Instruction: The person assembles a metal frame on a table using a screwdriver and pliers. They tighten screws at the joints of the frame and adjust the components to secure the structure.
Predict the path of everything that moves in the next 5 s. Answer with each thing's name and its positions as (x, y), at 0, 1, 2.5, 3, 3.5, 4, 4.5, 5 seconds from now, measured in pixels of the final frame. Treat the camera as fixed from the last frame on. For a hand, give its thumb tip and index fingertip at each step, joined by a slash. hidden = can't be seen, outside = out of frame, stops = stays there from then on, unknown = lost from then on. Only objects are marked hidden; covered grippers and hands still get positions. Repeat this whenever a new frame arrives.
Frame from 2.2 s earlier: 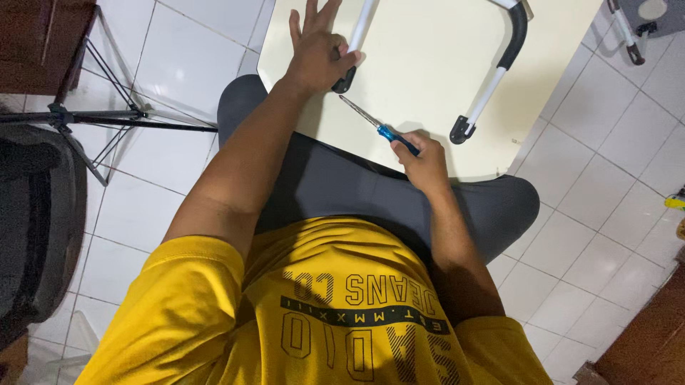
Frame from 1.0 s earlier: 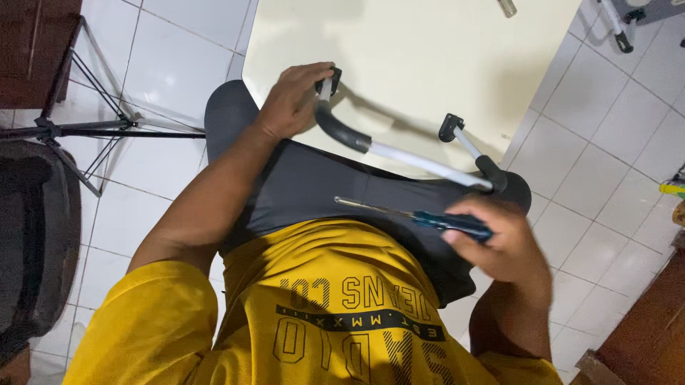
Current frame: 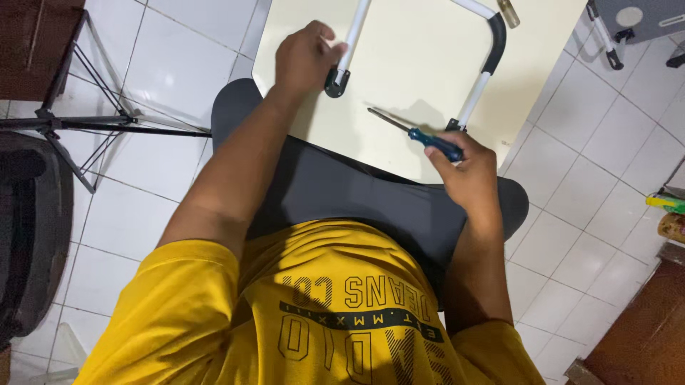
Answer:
blue-handled screwdriver: (417, 135) (378, 57) (363, 73) (339, 70) (360, 72) (345, 77) (359, 90) (345, 66)
left hand: (339, 48)/(330, 38) (344, 96)/(337, 64) (339, 95)/(332, 67) (347, 22)/(364, 23) (368, 47)/(383, 54) (343, 51)/(359, 65) (360, 75)/(364, 83) (338, 38)/(349, 57)
right hand: (430, 148)/(436, 141) (379, 48)/(395, 54) (369, 47)/(385, 54) (339, 79)/(349, 88) (346, 80)/(350, 86) (327, 91)/(339, 91) (342, 123)/(350, 114) (342, 121)/(347, 111)

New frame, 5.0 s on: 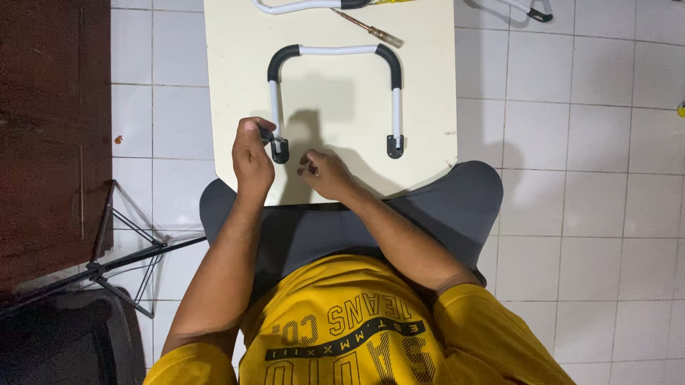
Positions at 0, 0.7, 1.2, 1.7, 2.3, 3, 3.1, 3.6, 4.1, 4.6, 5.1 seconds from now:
blue-handled screwdriver: (268, 137) (273, 118) (288, 107) (284, 129) (289, 126) (301, 124) (303, 124) (312, 123) (385, 140) (435, 141) (419, 148)
left hand: (248, 123)/(270, 128) (263, 101)/(241, 77) (253, 115)/(229, 95) (269, 145)/(225, 119) stops
right hand: (303, 173)/(305, 163) (257, 121)/(270, 111) (273, 110)/(278, 94) (296, 121)/(296, 115) (307, 108)/(305, 105) (280, 131)/(285, 120) (287, 123)/(289, 117) (323, 124)/(335, 122) (391, 150)/(399, 142) (445, 147)/(451, 144) (429, 153)/(435, 152)

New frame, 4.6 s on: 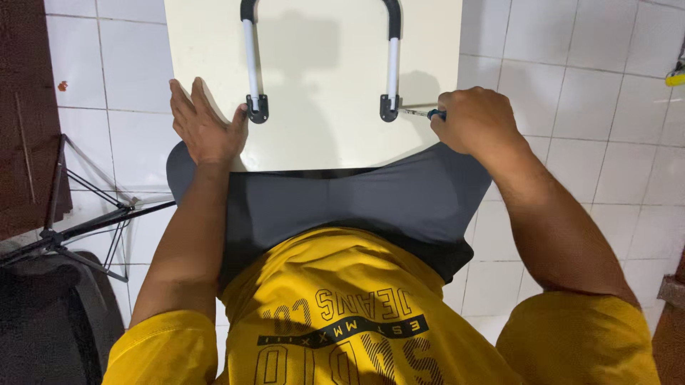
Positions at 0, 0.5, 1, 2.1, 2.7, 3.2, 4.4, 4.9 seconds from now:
blue-handled screwdriver: (430, 113) (413, 121) (301, 116) hidden hidden hidden (263, 112) (316, 120)
left hand: (246, 110)/(195, 80) (247, 109)/(195, 78) (247, 109)/(194, 79) (220, 94)/(170, 83) (219, 94)/(177, 86) (218, 94)/(175, 87) (216, 95)/(169, 86) (259, 154)/(239, 128)
right hand: (442, 121)/(447, 118) (423, 127)/(430, 127) (317, 121)/(323, 118) (281, 106)/(280, 101) (271, 109)/(275, 107) (265, 108)/(266, 109) (270, 106)/(285, 110) (313, 128)/(321, 124)

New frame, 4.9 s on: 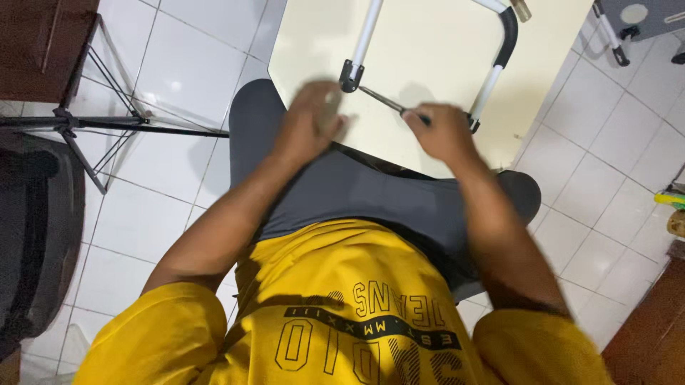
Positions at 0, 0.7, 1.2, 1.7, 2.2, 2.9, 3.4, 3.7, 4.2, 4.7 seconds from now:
blue-handled screwdriver: (400, 109) (424, 113) (428, 112) (427, 113) (428, 112) (422, 100) (438, 61) stops
white U-shaped metal leg frame with black corners: (488, 4) (523, 55) outside stops
small yellow screwdriver: hidden hidden hidden hidden hidden hidden outside outside outside (409, 92)
left hand: (344, 120)/(337, 88) (362, 61)/(348, 43) (344, 48)/(350, 46) (327, 44)/(334, 37) (325, 43)/(333, 36) (366, 85)/(349, 48) (362, 87)/(349, 47) (361, 86)/(346, 45) (364, 87)/(349, 40) (345, 98)/(343, 46)
right hand: (403, 115)/(407, 114) (414, 132)/(422, 113) (419, 130)/(421, 116) (418, 131)/(422, 117) (419, 130)/(421, 117) (416, 120)/(426, 105) (514, 14)/outside outside outside (409, 99)/(409, 86)

